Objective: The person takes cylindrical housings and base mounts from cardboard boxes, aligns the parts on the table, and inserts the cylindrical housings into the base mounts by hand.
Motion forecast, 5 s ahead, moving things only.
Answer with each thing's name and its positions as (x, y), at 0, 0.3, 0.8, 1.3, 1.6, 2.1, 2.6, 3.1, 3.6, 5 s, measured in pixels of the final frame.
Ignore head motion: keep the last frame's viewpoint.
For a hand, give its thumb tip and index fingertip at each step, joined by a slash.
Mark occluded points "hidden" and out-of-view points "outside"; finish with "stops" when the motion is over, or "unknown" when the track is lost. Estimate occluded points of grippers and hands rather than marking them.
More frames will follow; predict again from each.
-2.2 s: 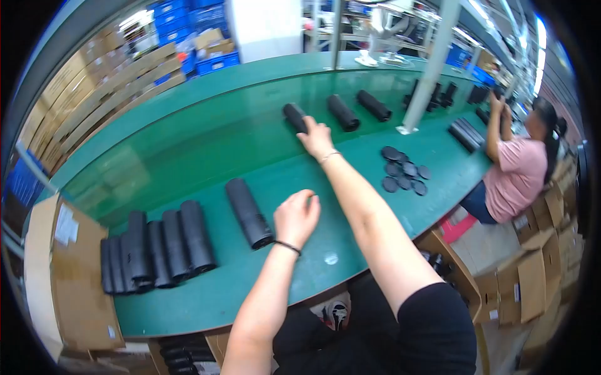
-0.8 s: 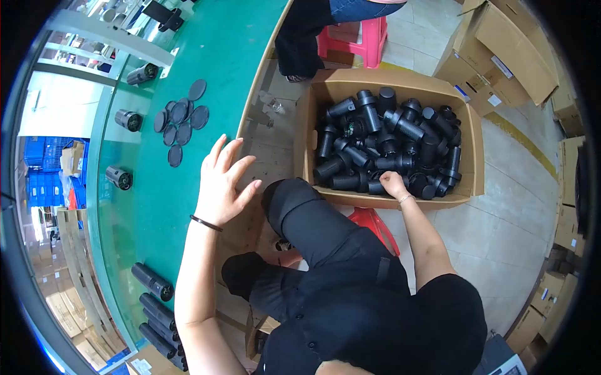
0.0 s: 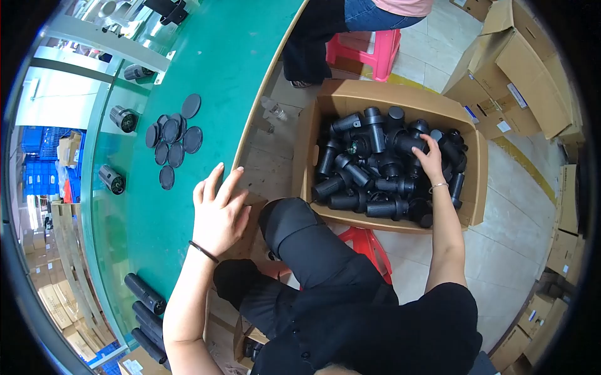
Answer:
black base mount with ring collar: hidden hidden hidden (415, 202) outside (97, 341) (95, 249) (77, 262) (65, 349) (65, 349)
black base mount with ring collar: hidden hidden hidden (418, 231) outside outside outside outside outside (81, 370)
left hand: (241, 212)/(244, 194) (244, 214)/(246, 196) (248, 216)/(244, 198) (249, 222)/(244, 200) (284, 262)/(259, 212) (111, 278)/(88, 253) (98, 221)/(93, 231) (95, 230)/(84, 231) (235, 359)/(231, 327) (101, 340)/(96, 333)
right hand: (415, 150)/(422, 136) (406, 118)/(414, 116) (393, 119)/(407, 112) (403, 164)/(420, 138) (321, 277)/(306, 236) (251, 348)/(200, 317) (354, 283)/(352, 255) (315, 280)/(306, 260) (189, 354)/(171, 344) (182, 274)/(185, 273)

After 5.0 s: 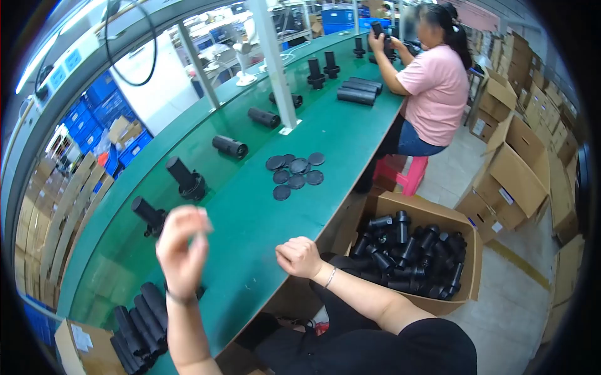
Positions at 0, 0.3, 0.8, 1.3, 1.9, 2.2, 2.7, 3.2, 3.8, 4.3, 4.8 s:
left hand: (207, 236)/(205, 227) outside outside outside outside outside outside outside outside outside outside

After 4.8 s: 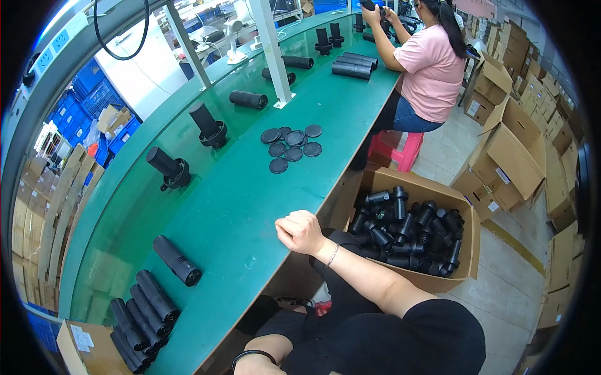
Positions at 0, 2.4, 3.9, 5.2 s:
black cylindrical housing: (177, 261) (177, 261) (181, 245) (165, 279)
left hand: outside outside (174, 246)/(167, 243) (376, 214)/(375, 208)
right hand: (280, 227)/(282, 227) (279, 227)/(280, 227) (278, 228)/(278, 228) (399, 217)/(404, 211)

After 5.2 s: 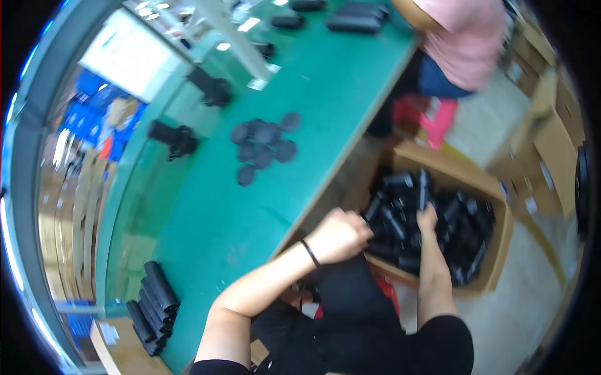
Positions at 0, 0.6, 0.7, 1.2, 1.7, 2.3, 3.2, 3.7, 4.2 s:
black base mount with ring collar: hidden hidden hidden hidden hidden hidden hidden (357, 300) (101, 251)
black base mount with ring collar: hidden hidden hidden hidden hidden hidden hidden (401, 312) (319, 327)
left hand: (364, 243)/(365, 234) (359, 245)/(362, 231) (359, 248)/(362, 233) (351, 256)/(358, 238) (352, 255)/(356, 236) (350, 256)/(356, 240) (353, 255)/(356, 237) (366, 311)/(376, 263) (85, 243)/(85, 233)
right hand: (419, 211)/(426, 203) (424, 202)/(436, 192) (431, 196)/(440, 188) (411, 203)/(412, 203) (366, 233)/(368, 226) (374, 241)/(371, 229) (385, 232)/(385, 212) (376, 312)/(358, 280) (291, 341)/(266, 319)

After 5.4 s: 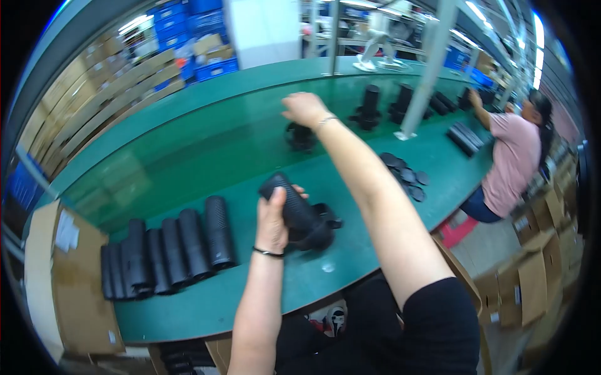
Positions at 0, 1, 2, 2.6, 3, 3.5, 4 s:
black base mount with ring collar: (299, 214) (317, 193) (266, 131) (270, 123) stops
black base mount with ring collar: (300, 131) (324, 114) stops
left hand: (279, 187)/(289, 185) (299, 197)/(290, 174) (272, 188)/(273, 186) (288, 193)/(291, 194) (310, 203)/(308, 204) (315, 206)/(313, 207) (325, 211)/(325, 212)
right hand: (285, 113)/(290, 105) (294, 180)/(285, 160) (251, 120)/(264, 102) (322, 202)/(317, 196) (357, 241)/(357, 240) (365, 239)/(363, 235) (413, 252)/(410, 251)

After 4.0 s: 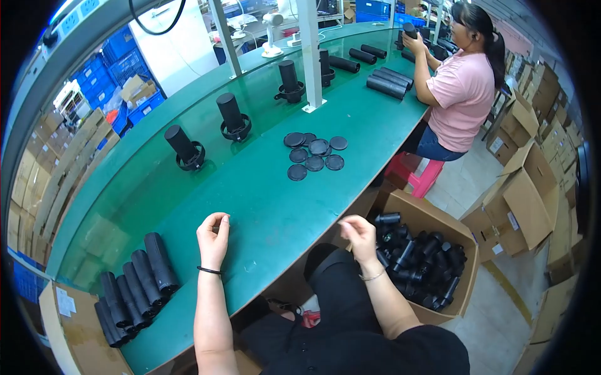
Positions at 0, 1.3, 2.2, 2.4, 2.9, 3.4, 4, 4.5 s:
black cylindrical housing: (161, 262) (161, 262) (161, 262) (156, 255) (144, 226) (145, 237) (133, 239) (132, 202)
black base mount with ring collar: hidden (443, 255) (439, 221) (438, 211) (206, 182) (147, 180) (108, 225) (108, 225)
left hand: (227, 217)/(229, 218) (351, 247)/(359, 236) (248, 246)/(242, 236) (180, 264)/(160, 246) (138, 244)/(140, 229) (129, 249)/(144, 234) (125, 251)/(132, 235) (151, 244)/(138, 239)
right hand: (342, 227)/(339, 226) (437, 264)/(446, 257) (455, 258)/(463, 257) (461, 213)/(461, 206) (229, 146)/(228, 125) (147, 163)/(144, 148) (143, 264)/(129, 227) (141, 214)/(137, 190)

